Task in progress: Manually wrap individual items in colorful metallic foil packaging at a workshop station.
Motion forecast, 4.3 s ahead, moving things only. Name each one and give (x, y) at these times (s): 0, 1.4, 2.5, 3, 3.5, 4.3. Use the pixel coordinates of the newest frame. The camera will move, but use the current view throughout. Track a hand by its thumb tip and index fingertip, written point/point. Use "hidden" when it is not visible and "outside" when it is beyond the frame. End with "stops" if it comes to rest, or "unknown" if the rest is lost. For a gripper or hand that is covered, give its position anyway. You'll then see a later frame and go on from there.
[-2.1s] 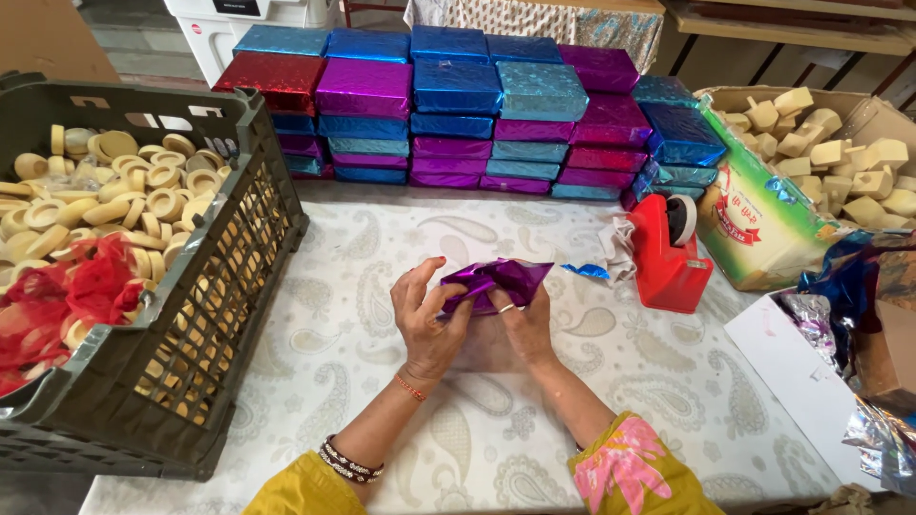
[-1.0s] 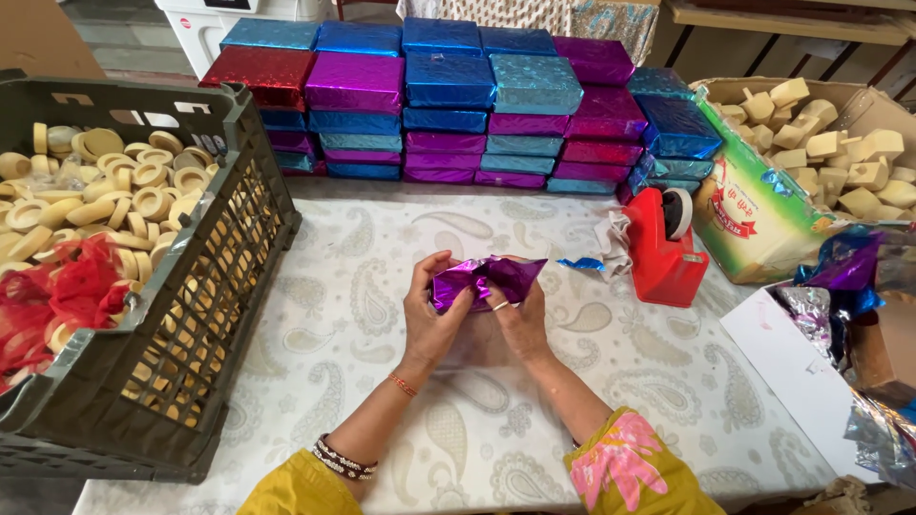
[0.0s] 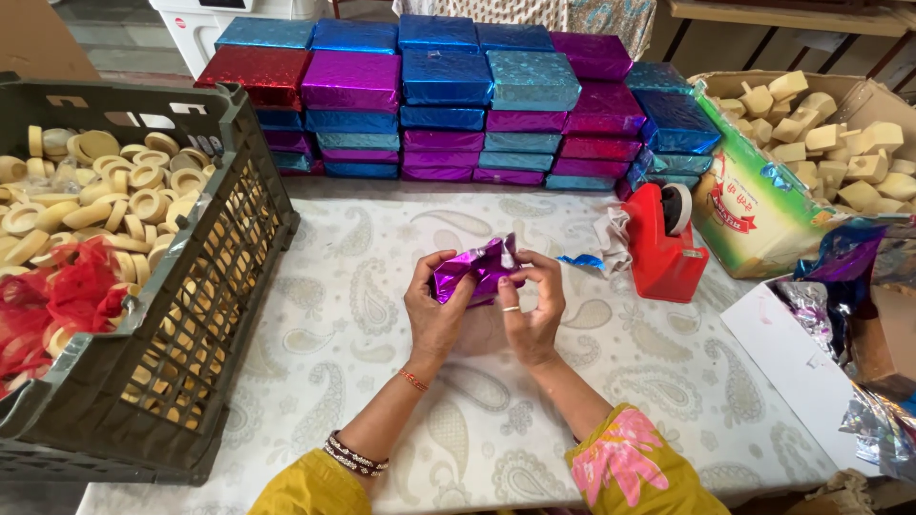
right hand: (504, 278)/(514, 275) (512, 276)/(545, 243) (512, 275)/(522, 266) (501, 276)/(519, 256) (524, 272)/(556, 248) (499, 281)/(510, 275)

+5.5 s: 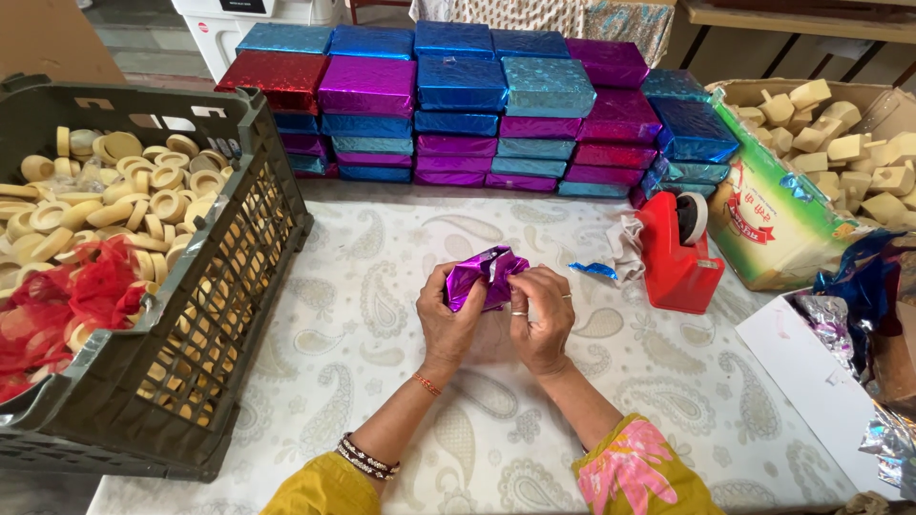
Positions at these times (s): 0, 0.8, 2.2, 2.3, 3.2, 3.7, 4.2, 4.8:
right hand: (512, 283)/(512, 278) (502, 281)/(524, 258) (501, 284)/(508, 272) (499, 284)/(507, 267) (487, 290)/(503, 258) (493, 287)/(507, 259) (496, 286)/(509, 260) (496, 292)/(508, 268)

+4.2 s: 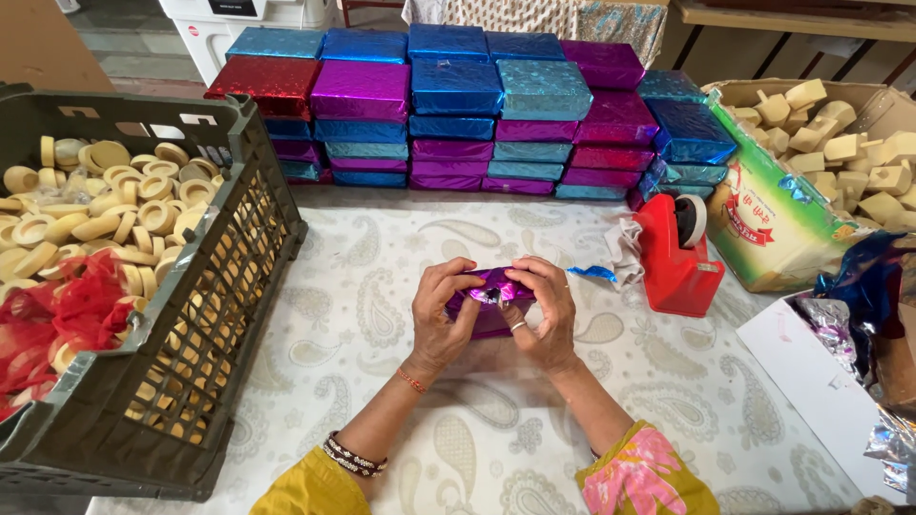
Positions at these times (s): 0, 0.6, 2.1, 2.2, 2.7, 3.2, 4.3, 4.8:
right hand: (497, 299)/(510, 272) (497, 305)/(509, 281) (509, 307)/(509, 293) (512, 299)/(516, 290) (509, 290)/(515, 280) (509, 286)/(518, 280) (509, 297)/(513, 275) (514, 286)/(518, 279)

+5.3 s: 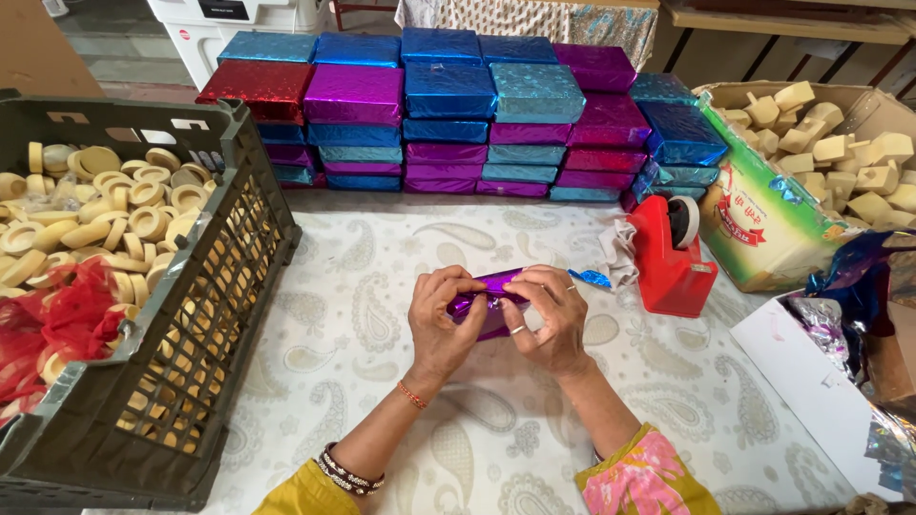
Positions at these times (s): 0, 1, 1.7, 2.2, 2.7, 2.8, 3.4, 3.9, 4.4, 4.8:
left hand: (481, 298)/(478, 287) (487, 298)/(482, 283) (486, 301)/(476, 285) (478, 302)/(476, 275) (477, 298)/(479, 285) (480, 299)/(481, 286) (480, 297)/(481, 289) (494, 310)/(480, 292) (493, 315)/(482, 294) (482, 310)/(483, 289)

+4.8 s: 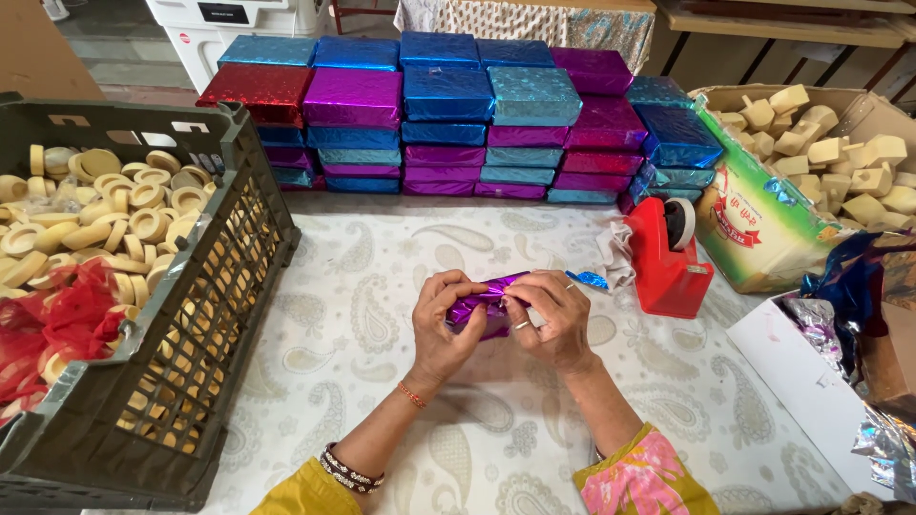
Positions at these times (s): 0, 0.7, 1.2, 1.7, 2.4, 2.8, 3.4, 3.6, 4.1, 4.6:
right hand: (508, 296)/(511, 290) (511, 292)/(511, 286) (521, 297)/(510, 290) (513, 293)/(512, 287) (514, 299)/(512, 295) (514, 309)/(511, 293) (512, 301)/(506, 292) (512, 300)/(506, 292) (531, 292)/(531, 270) (514, 301)/(514, 282)

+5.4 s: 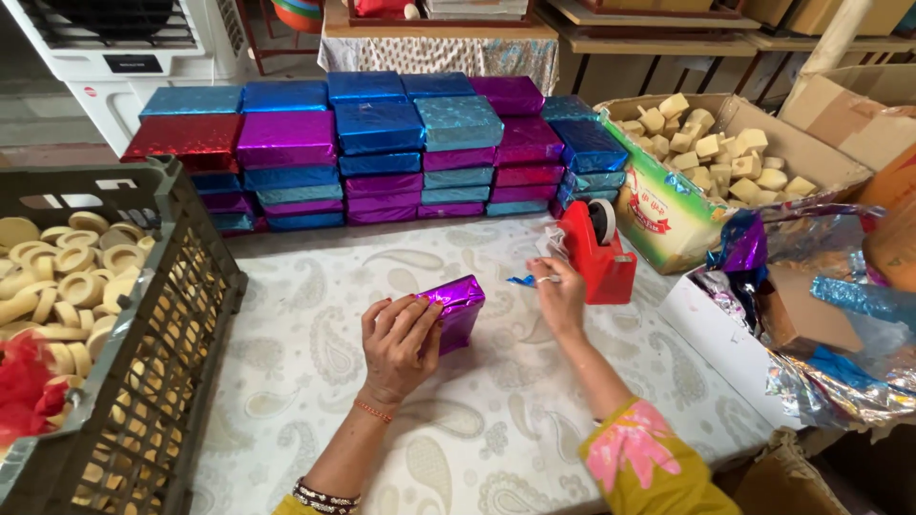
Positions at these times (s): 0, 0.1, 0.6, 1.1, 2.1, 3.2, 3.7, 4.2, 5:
right hand: (533, 262)/(530, 264) (562, 257)/(563, 255) (626, 242)/(634, 245) (617, 245)/(618, 247) (626, 255)/(631, 245) (638, 273)/(638, 273) (630, 266)/(629, 274) stops

